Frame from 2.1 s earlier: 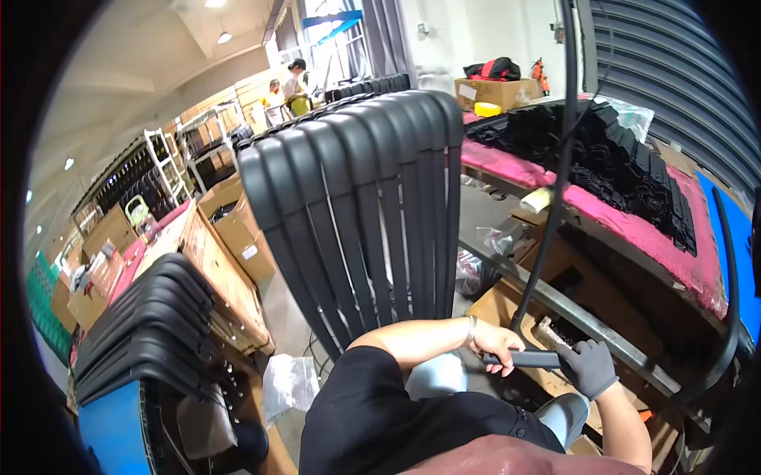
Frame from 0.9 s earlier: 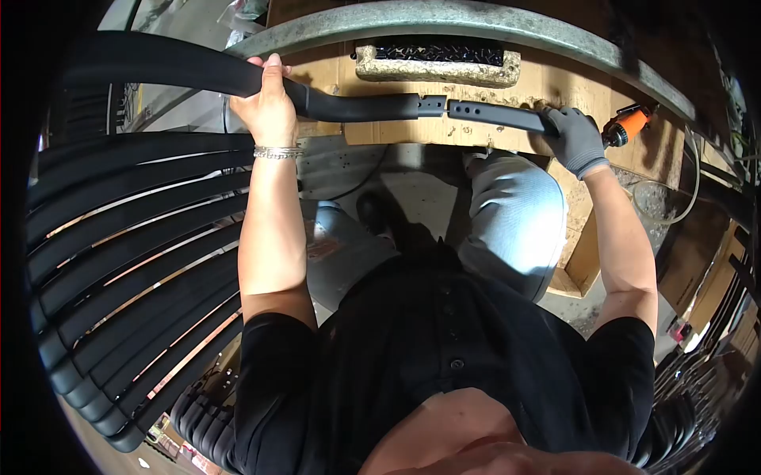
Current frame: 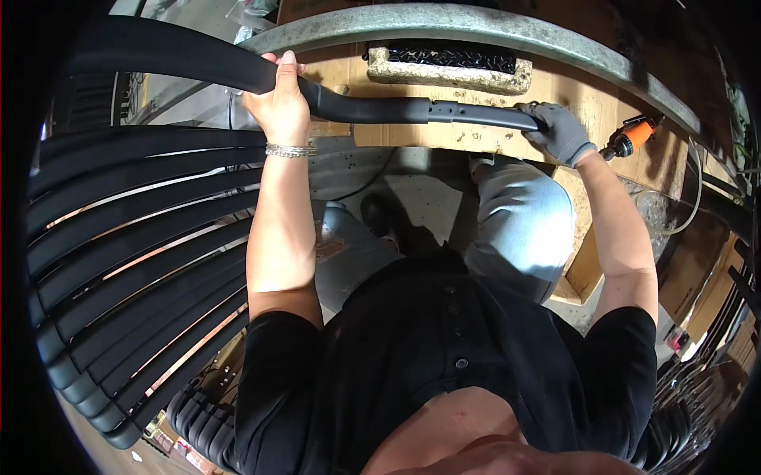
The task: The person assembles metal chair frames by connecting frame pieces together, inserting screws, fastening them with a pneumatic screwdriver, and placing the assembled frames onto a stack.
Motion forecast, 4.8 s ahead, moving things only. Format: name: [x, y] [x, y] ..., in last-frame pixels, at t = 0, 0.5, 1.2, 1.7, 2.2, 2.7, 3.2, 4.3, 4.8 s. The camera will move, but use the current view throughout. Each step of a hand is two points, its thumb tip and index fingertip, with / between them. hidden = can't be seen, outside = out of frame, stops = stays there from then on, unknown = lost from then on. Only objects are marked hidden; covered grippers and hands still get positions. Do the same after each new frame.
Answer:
curved black chair frame tube: [232, 67] [232, 65] [220, 57] [216, 56] [149, 37] stops
orange pneumatic screwdriver: [633, 137] [633, 137] [633, 137] [633, 137] [636, 133] [677, 260] [725, 244] [613, 90] [622, 101]
left hand: [288, 55]/[278, 57] [288, 55]/[279, 57] [290, 54]/[281, 56] [295, 56]/[282, 59] [468, 55]/[433, 47] [454, 55]/[446, 42] [450, 45]/[446, 36] [466, 50]/[458, 56] [452, 69]/[452, 63]
right hand: [532, 135]/[525, 111] [519, 131]/[514, 107] [518, 135]/[520, 106] [608, 100]/[601, 97] [626, 119]/[641, 139] [686, 268]/[691, 234] [699, 251]/[720, 127] [563, 54]/[605, 42] [580, 68]/[614, 52]

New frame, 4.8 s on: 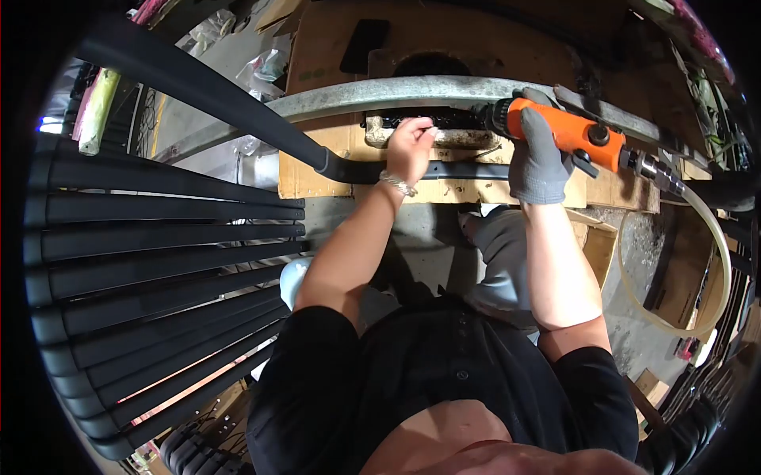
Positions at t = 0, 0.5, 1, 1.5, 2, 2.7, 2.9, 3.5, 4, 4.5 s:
curved black chair frame tube: [232, 104] [232, 104] [232, 104] [232, 104] [279, 136] [265, 144] stops
orange pneumatic screwdriver: [561, 131] [497, 152] [493, 146] [497, 136] [455, 129] [447, 117] [445, 115] [454, 134] [462, 132] [463, 123]
small black screws: [426, 129] [404, 158] [402, 168] [437, 166] [415, 188] [383, 220] [386, 207] [395, 168] [404, 168] [422, 170]
left hand: [435, 132]/[435, 126] [393, 155]/[395, 153] [391, 164]/[393, 160] [432, 173]/[428, 169] [340, 170]/[331, 176] [383, 206]/[382, 204] [400, 193]/[400, 189] [387, 164]/[390, 167] [396, 162]/[398, 167] [410, 173]/[411, 170]
right hand: [527, 115]/[557, 93] [475, 154]/[501, 105] [476, 153]/[488, 103] [468, 143]/[476, 132] [428, 153]/[435, 136] [425, 144]/[432, 130] [420, 140]/[431, 127] [414, 153]/[421, 139] [425, 152]/[428, 137] [428, 141]/[436, 134]

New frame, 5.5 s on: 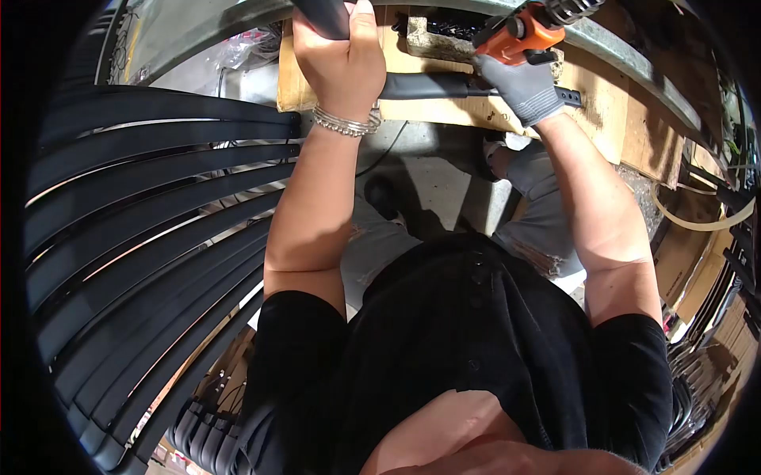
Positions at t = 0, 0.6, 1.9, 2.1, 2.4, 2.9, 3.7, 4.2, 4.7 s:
curved black chair frame tube: [323, 18] outside hidden hidden hidden hidden hidden [48, 229] hidden
short metal connector bar with holes: [490, 88] [490, 88] [552, 109] [548, 110] [546, 108] [545, 108] [546, 115] [455, 163] [490, 126]
orange pneumatic screwdriver: [520, 36] [520, 36] [663, 149] stops
curved black chair frame tube: hidden hidden hidden hidden hidden hidden [738, 198] [722, 233] [716, 219]
left hand: [374, 1]/[358, 4] outside outside outside outside outside outside [124, 123]/[128, 132] [140, 61]/[150, 76]

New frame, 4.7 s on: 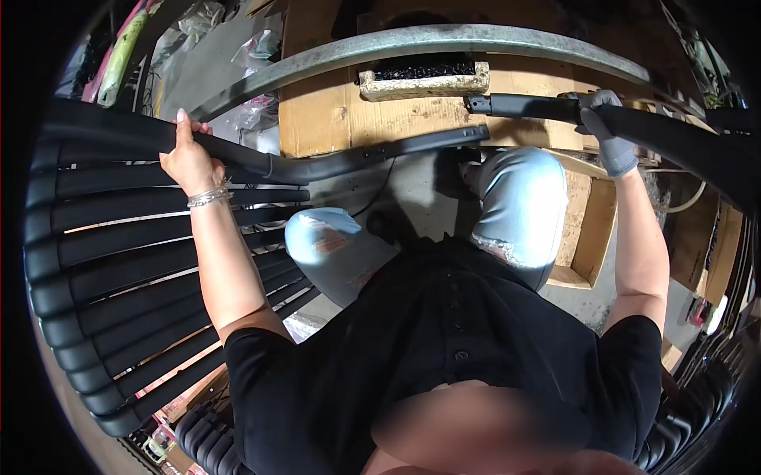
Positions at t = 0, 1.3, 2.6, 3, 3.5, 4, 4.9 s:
curved black chair frame tube: [143, 134] [162, 105] [159, 103] [195, 100] stops
short metal connector bar with holes: [434, 140] [417, 115] [406, 116] [416, 109] stops
orange pneumatic screwdriver: [597, 104] [597, 104] [597, 104] [601, 100] [605, 97] [639, 148] [508, 45]
curved black chair frame tube: [666, 134] [639, 80] [614, 57] [605, 47] stops
left hand: [184, 112]/[190, 121] [196, 84]/[198, 89] [197, 83]/[196, 88] [405, 94]/[396, 79] [446, 66]/[431, 59] [430, 64]/[429, 60] [401, 79]/[397, 73]
right hand: [585, 107]/[592, 109] [579, 88]/[580, 86] [559, 77]/[554, 72] [569, 75]/[560, 67] [592, 92]/[603, 110] [658, 149]/[645, 121] [463, 46]/[489, 13]

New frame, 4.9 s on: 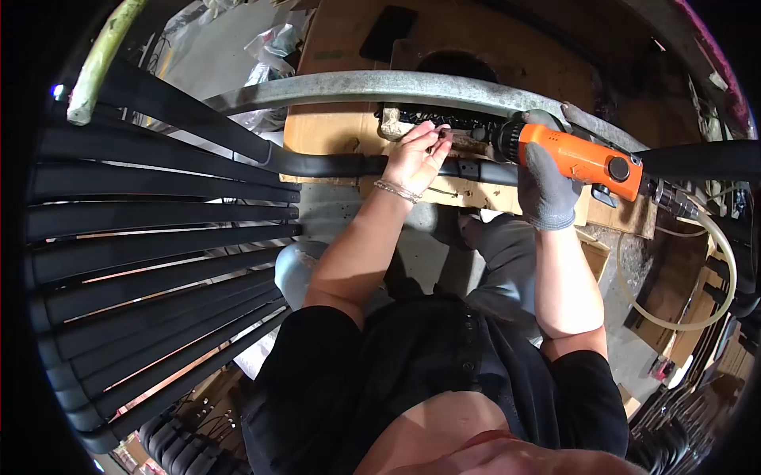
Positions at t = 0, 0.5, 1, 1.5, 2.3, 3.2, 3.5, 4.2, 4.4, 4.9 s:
orange pneumatic screwdriver: [573, 157] [559, 158] [563, 161] [544, 147] [523, 134] [508, 135] [509, 137] [504, 125] stops
small black screws: [441, 132] [434, 137] [437, 142] [463, 179] hidden hidden hidden hidden hidden [323, 209]
left hand: [432, 133]/[428, 123] [428, 137]/[424, 127] [428, 141]/[425, 135] [459, 174]/[456, 168] [445, 180]/[442, 174] [410, 176]/[414, 174] [346, 185]/[340, 193] [269, 200]/[262, 202] [270, 205]/[264, 210] [317, 203]/[316, 200]
right hand: [531, 148]/[563, 109] [509, 152]/[529, 115] [511, 152]/[517, 128] [501, 153]/[507, 148] [479, 150]/[490, 140] [467, 149]/[480, 140] [469, 157]/[479, 153] [469, 138]/[483, 126] [468, 136]/[481, 128] [464, 150]/[481, 136]

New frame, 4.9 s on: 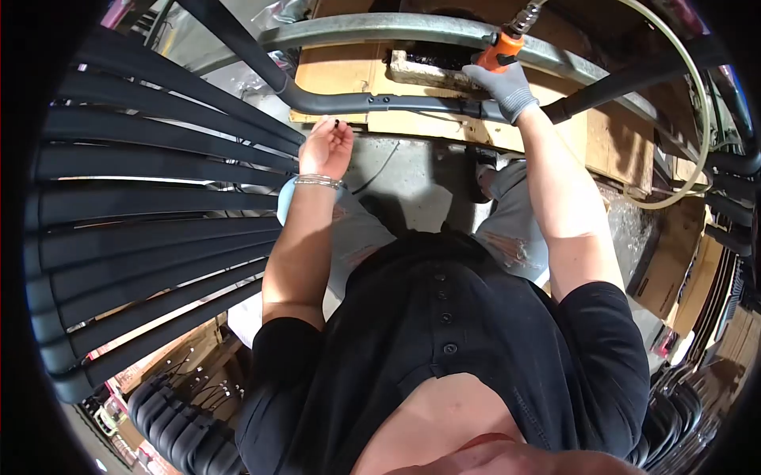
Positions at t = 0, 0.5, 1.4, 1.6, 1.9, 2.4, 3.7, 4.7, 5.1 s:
orange pneumatic screwdriver: [502, 51] [503, 54] [500, 59] [501, 57] [503, 59] [501, 61] [506, 64] [511, 55] [523, 48]
small black screws: [337, 123] [343, 132] [328, 87] [341, 80] [344, 84] [354, 94] hidden hidden hidden
left hand: [331, 118]/[331, 115] [338, 128]/[337, 126] [325, 85]/[321, 82] [334, 77]/[331, 76] [338, 82]/[336, 79] [347, 90]/[347, 89] [307, 91]/[306, 91] [298, 111]/[296, 108] [302, 116]/[300, 113]
right hand: [470, 69]/[484, 61] [468, 69]/[482, 67] [469, 73]/[483, 70] [472, 67]/[484, 63] [473, 70]/[486, 68] [471, 75]/[483, 72] [471, 73]/[480, 64] [480, 70]/[491, 56] [491, 55]/[503, 44]

